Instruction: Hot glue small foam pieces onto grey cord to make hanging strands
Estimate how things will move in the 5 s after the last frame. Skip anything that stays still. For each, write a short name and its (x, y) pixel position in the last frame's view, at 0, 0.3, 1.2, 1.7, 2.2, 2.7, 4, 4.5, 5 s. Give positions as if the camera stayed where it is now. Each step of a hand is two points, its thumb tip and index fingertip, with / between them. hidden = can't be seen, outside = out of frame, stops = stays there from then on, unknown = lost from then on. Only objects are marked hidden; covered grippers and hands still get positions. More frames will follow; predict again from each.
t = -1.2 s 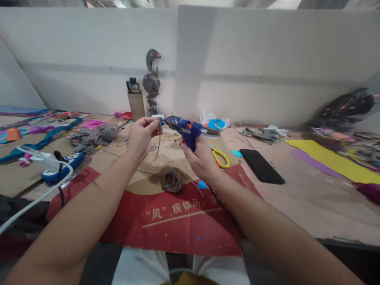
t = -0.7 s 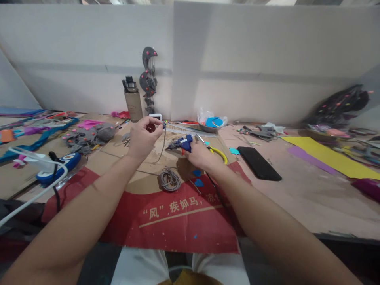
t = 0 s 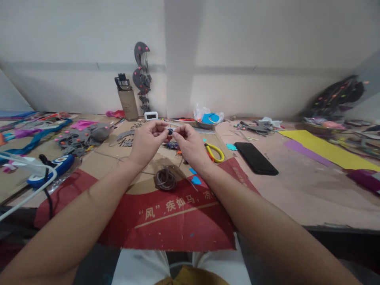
blue hot glue gun: (174, 146) (174, 146) (174, 146) (174, 146) (174, 146) (174, 146) (183, 120) (177, 124) (175, 125)
grey cord strand with blue foam piece: (170, 133) (171, 134) (172, 135) (174, 137) (173, 141) (160, 130) (148, 122) (151, 122) (152, 124)
left hand: (171, 131)/(170, 127) (173, 131)/(173, 131) (173, 131)/(171, 133) (175, 134)/(175, 134) (174, 137)/(174, 138) (159, 124)/(158, 126) (144, 116)/(143, 116) (146, 117)/(145, 117) (148, 118)/(147, 117)
right hand: (174, 133)/(175, 134) (176, 132)/(176, 135) (175, 132)/(177, 136) (179, 133)/(178, 136) (175, 137)/(175, 139) (169, 143)/(166, 146) (182, 137)/(182, 124) (177, 142)/(174, 132) (176, 142)/(173, 133)

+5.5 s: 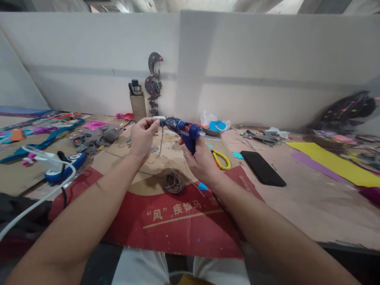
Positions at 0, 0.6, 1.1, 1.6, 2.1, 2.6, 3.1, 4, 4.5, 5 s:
blue hot glue gun: (186, 131) (186, 131) (186, 130) (192, 128) (187, 149) stops
grey cord strand with blue foam piece: (163, 127) (163, 127) (162, 128) (160, 127) (174, 132) (182, 137) (183, 139) (185, 140) (181, 138) (181, 138)
left hand: (160, 121)/(159, 121) (159, 121)/(158, 121) (160, 121)/(159, 121) (157, 120)/(156, 121) (170, 131)/(171, 130) (181, 136)/(180, 135) (181, 137)/(181, 137) (186, 140)/(184, 139) (182, 135)/(180, 137) (182, 136)/(180, 137)
right hand: (186, 147)/(182, 140) (186, 147)/(183, 139) (186, 148)/(183, 140) (189, 145)/(188, 135) (189, 145)/(193, 145) (186, 137)/(187, 139) (187, 135)/(187, 138) (188, 137)/(189, 140) (185, 139)/(185, 141) (184, 139)/(186, 142)

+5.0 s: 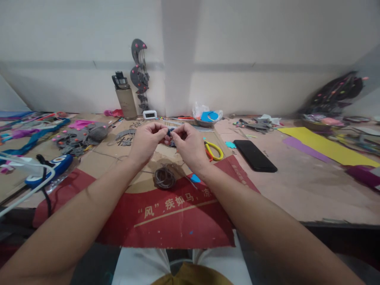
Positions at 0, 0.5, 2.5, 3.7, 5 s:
blue hot glue gun: (172, 144) (172, 144) (172, 144) (172, 144) (185, 114)
grey cord strand with blue foam piece: (169, 132) (170, 133) (176, 136) (166, 134) (146, 116)
left hand: (169, 130)/(168, 131) (170, 130)/(169, 131) (147, 119)/(140, 132) (166, 130)/(163, 134) (142, 114)/(140, 115)
right hand: (172, 133)/(174, 136) (173, 131)/(176, 129) (177, 132)/(181, 137) (170, 138)/(167, 137) (182, 134)/(183, 122)

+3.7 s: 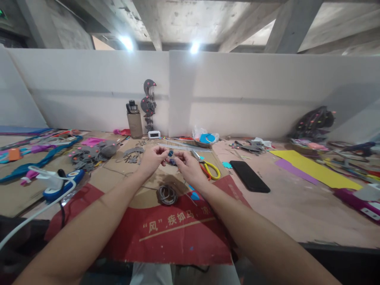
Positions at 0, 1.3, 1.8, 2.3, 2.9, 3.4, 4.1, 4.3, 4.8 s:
blue hot glue gun: (173, 162) (187, 139) (179, 143) (177, 144) (177, 145) (177, 146) (177, 145) (176, 146) (184, 147)
grey cord strand with blue foam piece: (171, 154) (156, 139) stops
left hand: (171, 151)/(169, 154) (153, 137)/(151, 138) (155, 138)/(154, 139) stops
right hand: (175, 157)/(172, 157) (185, 155)/(186, 145) (177, 157)/(177, 151) (177, 157)/(176, 153) (177, 158)/(176, 154) (177, 158)/(176, 154) (178, 158)/(177, 153) (177, 159)/(176, 154) (183, 157)/(185, 151)

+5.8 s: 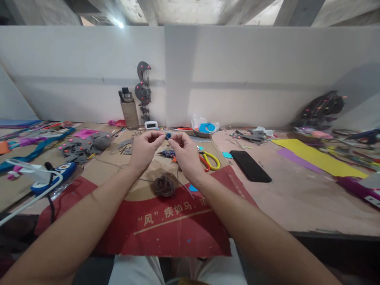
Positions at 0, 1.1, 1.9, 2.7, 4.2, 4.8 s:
blue hot glue gun: (170, 154) (170, 154) (170, 154) (170, 154) (173, 134) (172, 136)
grey cord strand with blue foam piece: (168, 136) (173, 142) (171, 144) (144, 132) (152, 134) (153, 134)
left hand: (165, 135)/(164, 137) (172, 139)/(174, 142) (171, 140)/(171, 142) (143, 128)/(142, 129) (151, 131)/(149, 131) (152, 131)/(151, 132)
right hand: (171, 140)/(172, 140) (175, 140)/(175, 142) (173, 142)/(172, 143) (170, 146)/(167, 151) (173, 148)/(172, 141) (172, 148)/(171, 140)

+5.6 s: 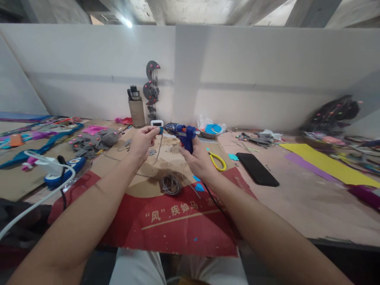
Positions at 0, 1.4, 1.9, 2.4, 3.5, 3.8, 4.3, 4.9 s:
blue hot glue gun: (184, 134) (183, 134) (184, 134) hidden (177, 154) stops
grey cord strand with blue foam piece: (161, 132) (162, 132) (161, 132) (162, 132) (175, 141) (175, 141) (176, 142) (176, 146)
left hand: (162, 129)/(159, 130) (161, 130)/(158, 130) (161, 130)/(158, 130) (161, 130)/(159, 131) (174, 140)/(174, 141) (175, 140)/(174, 142) (176, 141)/(175, 142) (176, 145)/(176, 147)

